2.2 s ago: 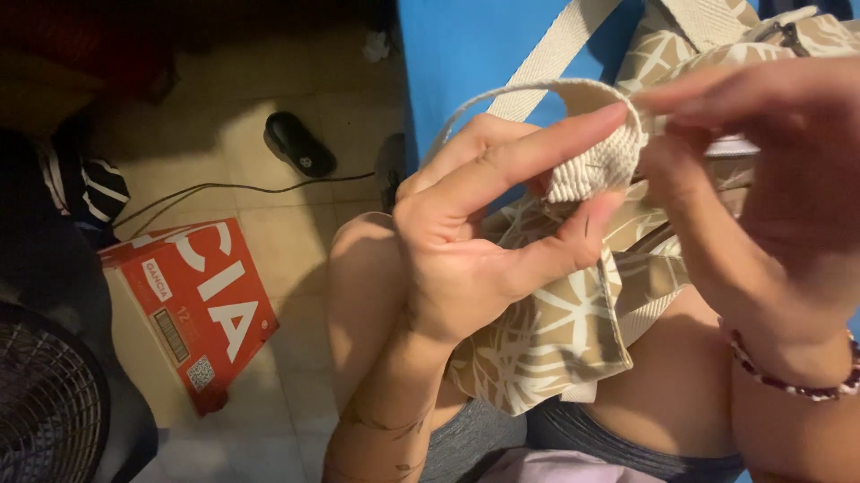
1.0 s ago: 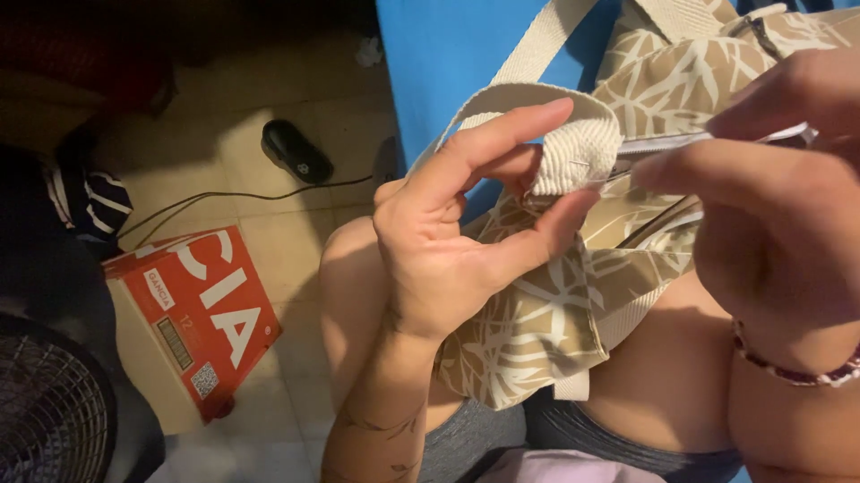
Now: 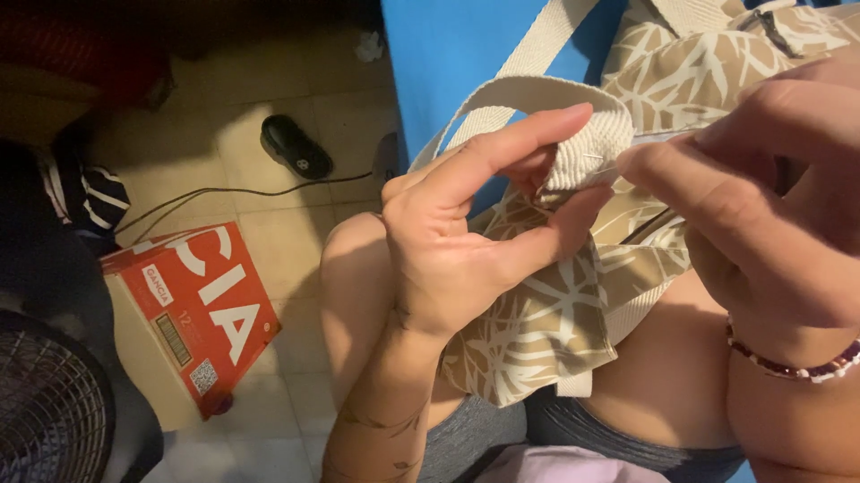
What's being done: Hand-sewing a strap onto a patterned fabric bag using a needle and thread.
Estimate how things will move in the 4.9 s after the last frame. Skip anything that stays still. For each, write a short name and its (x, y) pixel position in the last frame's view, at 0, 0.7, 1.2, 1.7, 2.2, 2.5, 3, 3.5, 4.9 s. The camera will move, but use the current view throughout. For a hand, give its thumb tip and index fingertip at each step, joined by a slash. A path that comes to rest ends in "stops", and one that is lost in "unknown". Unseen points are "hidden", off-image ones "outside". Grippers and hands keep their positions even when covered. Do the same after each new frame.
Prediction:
beige leaf-patterned fabric bag with cream straps: (625, 215) (621, 212) (623, 214) (618, 212) (622, 212) (630, 226) (655, 220) stops
left hand: (602, 195)/(574, 118) (609, 209)/(596, 102) (576, 198)/(608, 108) (576, 202)/(589, 91) (581, 220)/(581, 69) (579, 223)/(582, 81) (601, 230)/(579, 136) (578, 205)/(581, 175) (609, 220)/(608, 203)
right hand: (658, 128)/(622, 142) (617, 152)/(623, 108) (623, 149)/(608, 137) (619, 154)/(596, 143) (597, 151)/(599, 153) (638, 206)/(583, 128) (625, 130)/(621, 147) (623, 128)/(613, 129) (627, 203)/(620, 197)

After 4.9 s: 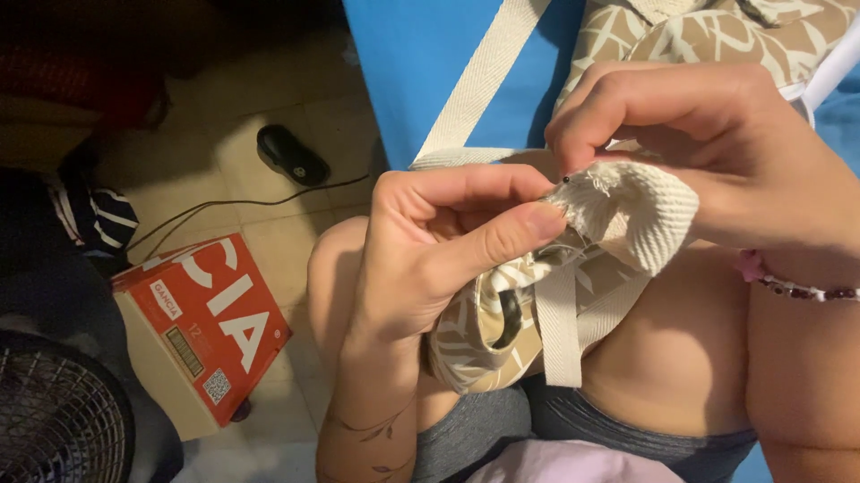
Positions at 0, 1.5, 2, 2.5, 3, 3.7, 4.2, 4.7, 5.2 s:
beige leaf-patterned fabric bag with cream straps: (605, 215) (601, 221) (597, 217) (599, 205) (618, 187) (610, 222) (621, 205) (616, 182) (597, 158)
sewing needle with white thread: hidden hidden hidden hidden hidden hidden outside (663, 166) (533, 184)
left hand: (557, 217)/(559, 199) (559, 227)/(558, 205) (552, 215)/(546, 189) (539, 179)/(530, 157) (460, 102)/(441, 92) (470, 121)/(446, 110) (530, 155)/(521, 158) (478, 187)/(462, 176) (506, 206)/(481, 190)
right hand: (578, 198)/(577, 192) (575, 204)/(579, 190) (591, 153)/(572, 155) (719, 143)/(698, 182) outside (630, 103)/(612, 176) outside outside/(835, 78) (575, 218)/(554, 168)

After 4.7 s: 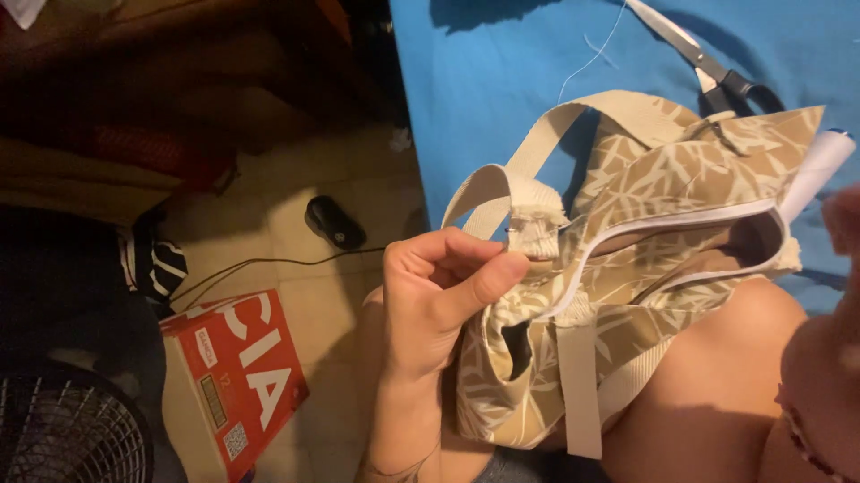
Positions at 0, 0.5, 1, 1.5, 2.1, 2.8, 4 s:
beige leaf-patterned fabric bag with cream straps: (625, 268) (610, 251) (616, 248) (622, 245) (633, 243) (634, 248) (626, 243)
sewing needle with white thread: (655, 261) (563, 266) (567, 258) (566, 255) (562, 241) (574, 240) hidden
left hand: (519, 265)/(506, 256) (542, 281)/(522, 268) (545, 281)/(529, 268) (549, 277)/(537, 269) (546, 257)/(545, 269) (560, 266)/(556, 245) (539, 308)/(545, 331)
right hand: (854, 265)/(786, 204) (594, 293)/(578, 256) (589, 300)/(575, 247) (590, 289)/(578, 246) (601, 259)/(582, 243) (594, 238)/(594, 238) (635, 309)/(630, 299)

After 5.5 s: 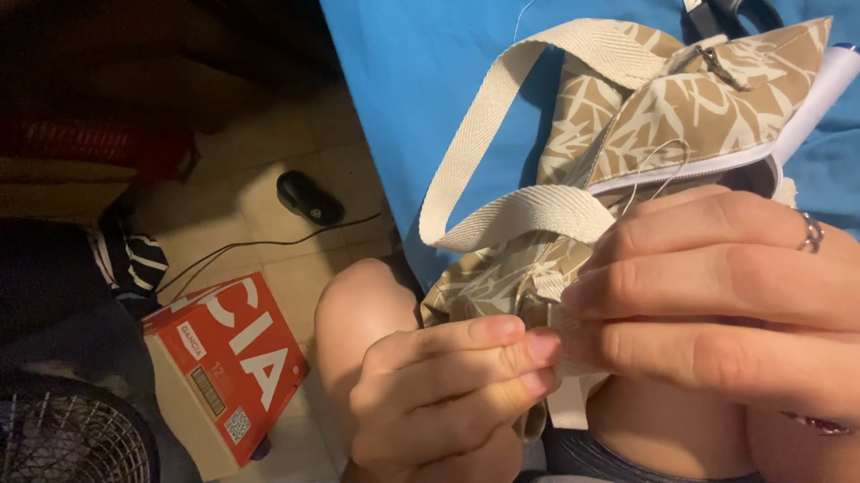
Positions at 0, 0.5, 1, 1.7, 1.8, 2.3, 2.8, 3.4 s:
beige leaf-patterned fabric bag with cream straps: (618, 208) (615, 206) (608, 208) (589, 226) (582, 227) (587, 230) (591, 221) (582, 220)
left hand: (506, 419)/(521, 410) (503, 413)/(508, 423) (524, 377)/(526, 373) (518, 302)/(440, 281) (516, 311)/(436, 284) (518, 308)/(430, 271) (520, 273)/(433, 262) (509, 262)/(417, 266)

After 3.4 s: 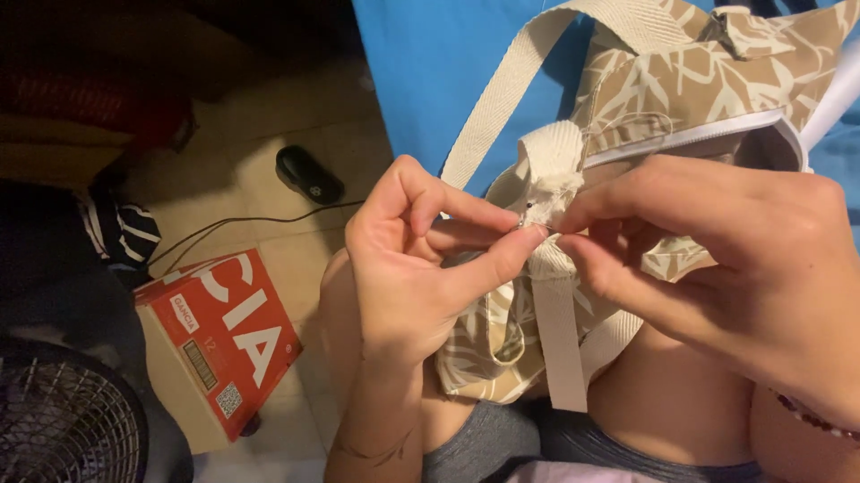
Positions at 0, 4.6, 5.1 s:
beige leaf-patterned fabric bag with cream straps: (618, 195) (579, 204) (625, 211)
left hand: (536, 237)/(439, 238) (496, 300)/(534, 300) (534, 192)/(538, 246)

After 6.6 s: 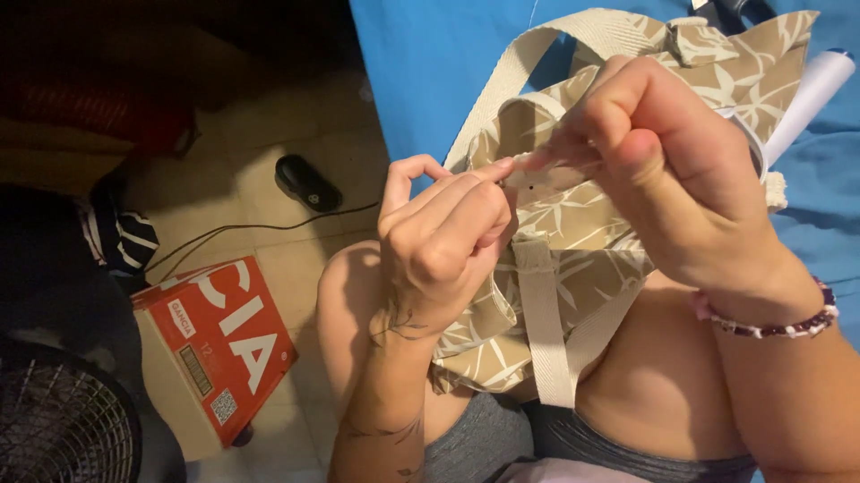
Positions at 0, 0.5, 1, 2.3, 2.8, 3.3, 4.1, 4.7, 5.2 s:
beige leaf-patterned fabric bag with cream straps: (591, 208) (595, 209) (583, 177) (577, 164) (578, 166) (574, 164) (571, 166) (570, 185) (576, 197)
sewing needle with white thread: hidden (581, 202) hidden hidden hidden (582, 202) (580, 214) (511, 178) hidden
left hand: (480, 179)/(477, 247) (467, 191)/(493, 233) (508, 258)/(521, 272) (483, 330)/(536, 338) (492, 331)/(525, 356) (484, 330)/(504, 373) (481, 298)/(469, 371) (500, 221)/(444, 259) (513, 229)/(441, 219)
right hand: (626, 144)/(603, 159) (588, 161)/(563, 165) (623, 162)/(602, 142) unknown

